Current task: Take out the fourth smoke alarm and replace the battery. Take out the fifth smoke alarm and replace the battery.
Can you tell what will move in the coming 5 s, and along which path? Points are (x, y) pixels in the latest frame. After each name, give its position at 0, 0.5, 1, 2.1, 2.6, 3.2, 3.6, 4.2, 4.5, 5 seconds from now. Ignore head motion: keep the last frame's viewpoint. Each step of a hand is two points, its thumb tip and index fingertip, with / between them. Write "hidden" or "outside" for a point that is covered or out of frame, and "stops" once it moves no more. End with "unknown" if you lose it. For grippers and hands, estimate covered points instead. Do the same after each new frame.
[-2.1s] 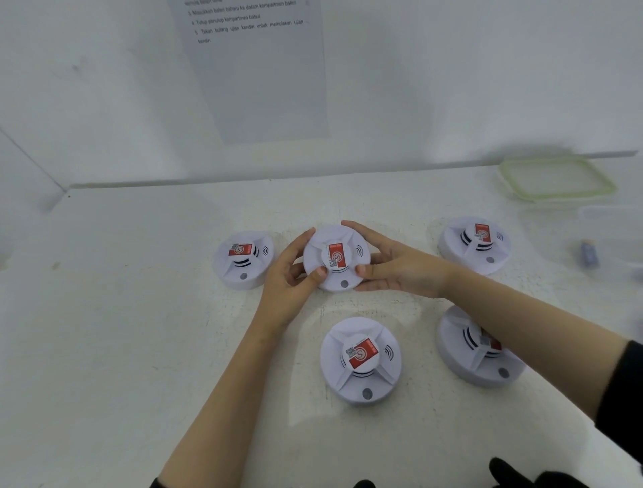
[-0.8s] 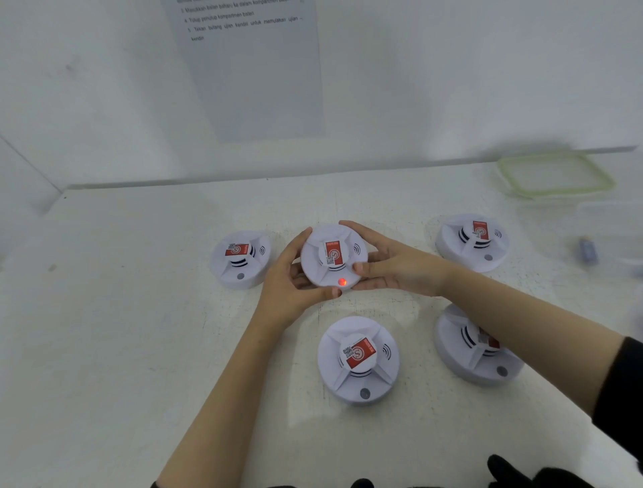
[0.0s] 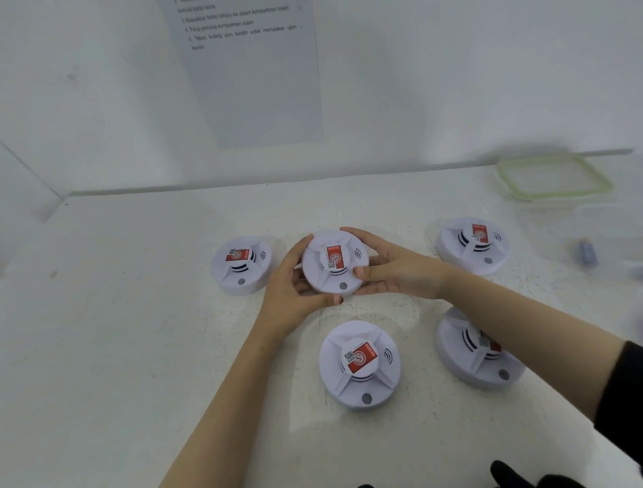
white round smoke alarm: (336, 262) (375, 258) (388, 258) stops
white round smoke alarm: (242, 264) (242, 264) (242, 264) (280, 250) (328, 254) (329, 263) (313, 272) (310, 276) (295, 282) (228, 295)
white oval mounting plate: hidden hidden hidden (267, 256) (324, 250) (327, 259) (309, 270) (306, 275) (295, 278) (305, 287)
left hand: (339, 300)/(315, 239) (379, 293)/(371, 241) (334, 283)/(326, 248) (302, 282)/(239, 219) (333, 296)/(290, 214) (333, 305)/(298, 235) (327, 322)/(292, 240) (320, 325)/(295, 246) (309, 323)/(283, 248) (252, 328)/(221, 271)
right hand: (352, 277)/(337, 235) (393, 286)/(383, 229) (354, 253)/(343, 214) (289, 255)/(271, 209) (335, 250)/(318, 207) (324, 288)/(309, 235) (314, 303)/(287, 247) (317, 308)/(279, 256) (309, 297)/(281, 249) (315, 301)/(299, 264)

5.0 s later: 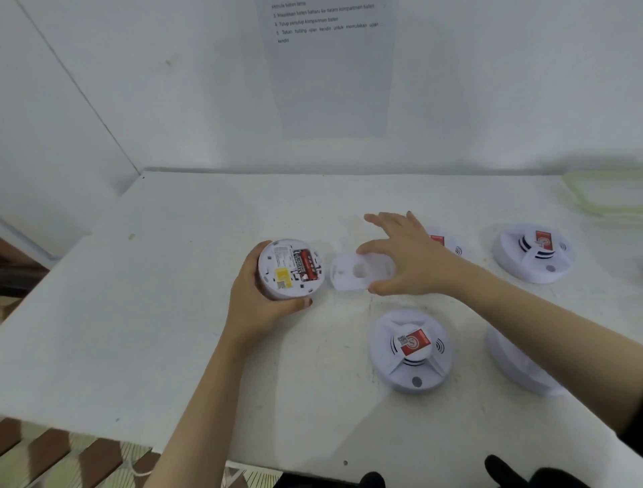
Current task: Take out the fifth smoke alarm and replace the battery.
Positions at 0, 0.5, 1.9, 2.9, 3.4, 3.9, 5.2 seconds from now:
white round smoke alarm: (290, 269) (344, 249) outside outside outside outside outside
white oval mounting plate: (361, 271) (378, 281) stops
red AA battery: (309, 264) (365, 245) outside outside stops
black Eveready AA battery: (299, 265) (355, 244) outside outside outside outside outside
left hand: (312, 300)/(287, 245) (366, 297)/(328, 223) outside outside outside outside outside
right hand: (368, 286)/(355, 250) (375, 253)/(365, 210) outside outside outside outside outside

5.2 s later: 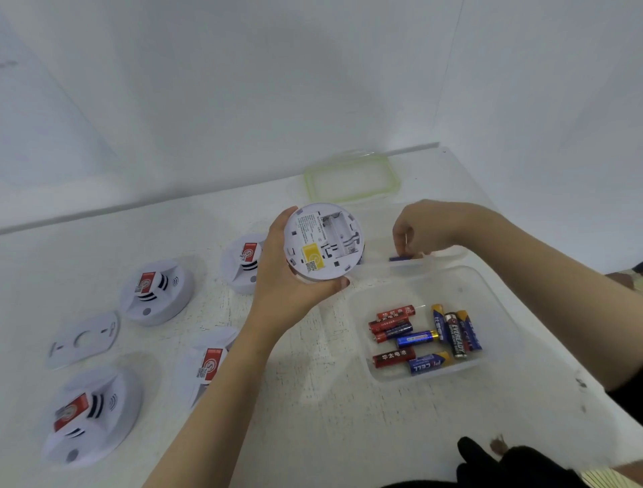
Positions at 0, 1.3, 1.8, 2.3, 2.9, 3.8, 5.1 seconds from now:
white round smoke alarm: (323, 241) (347, 236) (352, 238) (346, 234) (320, 237) (319, 239) (285, 275)
blue and yellow AA battery: (404, 258) (381, 203) (375, 230) (371, 231) (341, 228) (339, 232) (297, 271)
blue and yellow AA battery: hidden hidden hidden hidden (361, 257) (372, 221) (313, 266)
left hand: (344, 279)/(304, 213) (373, 276)/(325, 201) (375, 280)/(327, 204) (370, 280)/(326, 203) (346, 274)/(300, 209) (346, 271)/(298, 211) (304, 333)/(261, 232)
right hand: (413, 244)/(402, 255) (383, 191)/(388, 181) (373, 211)/(367, 206) (373, 216)/(358, 202) (371, 235)/(353, 232) (383, 218)/(376, 217) (304, 300)/(296, 218)

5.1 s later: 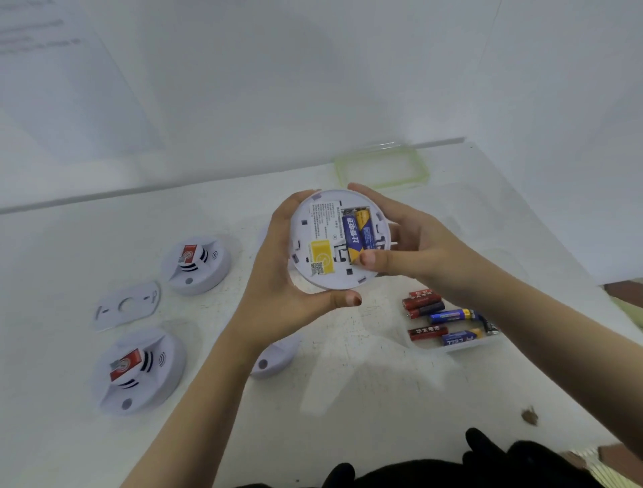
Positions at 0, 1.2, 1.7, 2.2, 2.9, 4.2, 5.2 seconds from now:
white round smoke alarm: (340, 239) (42, 332) outside outside (12, 335) (8, 334) (6, 295)
white oval mounting plate: (128, 305) hidden (107, 310) (94, 291) (45, 326) (42, 324) hidden
blue and yellow AA battery: (352, 235) (58, 328) outside outside hidden hidden hidden
blue and yellow AA battery: (367, 231) (64, 323) outside outside hidden hidden hidden
left hand: (357, 292)/(319, 199) (74, 412)/(15, 275) outside outside (31, 380)/(13, 298) (59, 369)/outside (38, 333)/(4, 265)
right hand: (358, 262)/(348, 189) (64, 351)/(53, 284) (79, 303)/(78, 286) (68, 323)/(85, 281) (24, 353)/(9, 308) outside/(39, 308) (21, 293)/(15, 260)

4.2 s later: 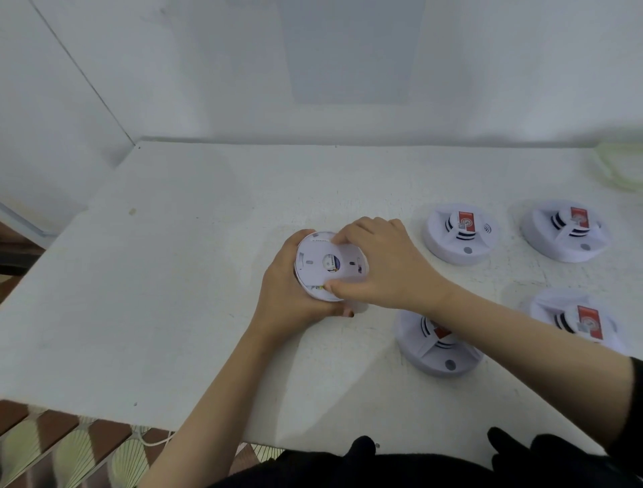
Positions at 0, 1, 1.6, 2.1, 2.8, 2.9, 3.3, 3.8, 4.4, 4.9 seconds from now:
white round smoke alarm: (330, 267) (335, 228) (348, 234) (352, 237) stops
left hand: (352, 310)/(336, 237) (366, 274)/(315, 198) (358, 270)/(328, 210) (362, 269)/(331, 212) (362, 271)/(329, 212) stops
right hand: (331, 283)/(334, 247) (364, 231)/(350, 196) (359, 250)/(352, 198) (354, 263)/(351, 204) (356, 265)/(352, 205) (355, 265)/(351, 205) (356, 265)/(352, 205) (361, 243)/(354, 201) stops

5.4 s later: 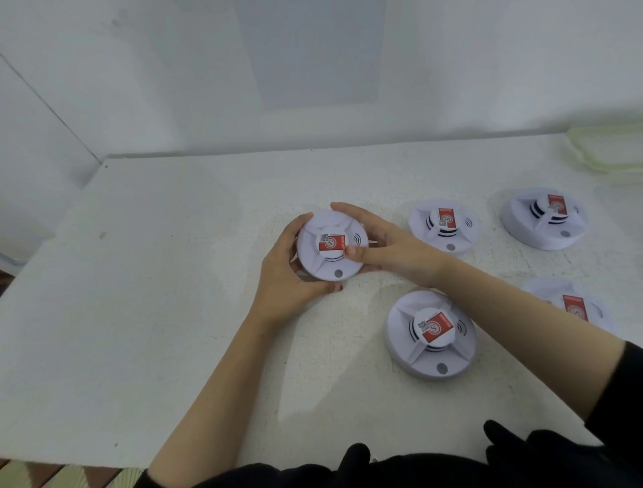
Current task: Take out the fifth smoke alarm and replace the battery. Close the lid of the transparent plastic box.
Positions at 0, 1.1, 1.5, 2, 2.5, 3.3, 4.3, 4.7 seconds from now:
clear lid with green rim: (610, 147) (610, 147) (610, 147) (610, 147) (610, 147) (610, 147) (628, 144) outside
left hand: (342, 282)/(310, 221) (343, 281)/(311, 221) (343, 282)/(313, 222) (343, 285)/(315, 223) (355, 283)/(324, 225) (606, 173)/(622, 153) (630, 125)/(640, 121) outside
right hand: (343, 251)/(333, 208) (344, 257)/(333, 209) (343, 256)/(332, 209) (352, 272)/(346, 218) (359, 269)/(355, 243) outside outside outside

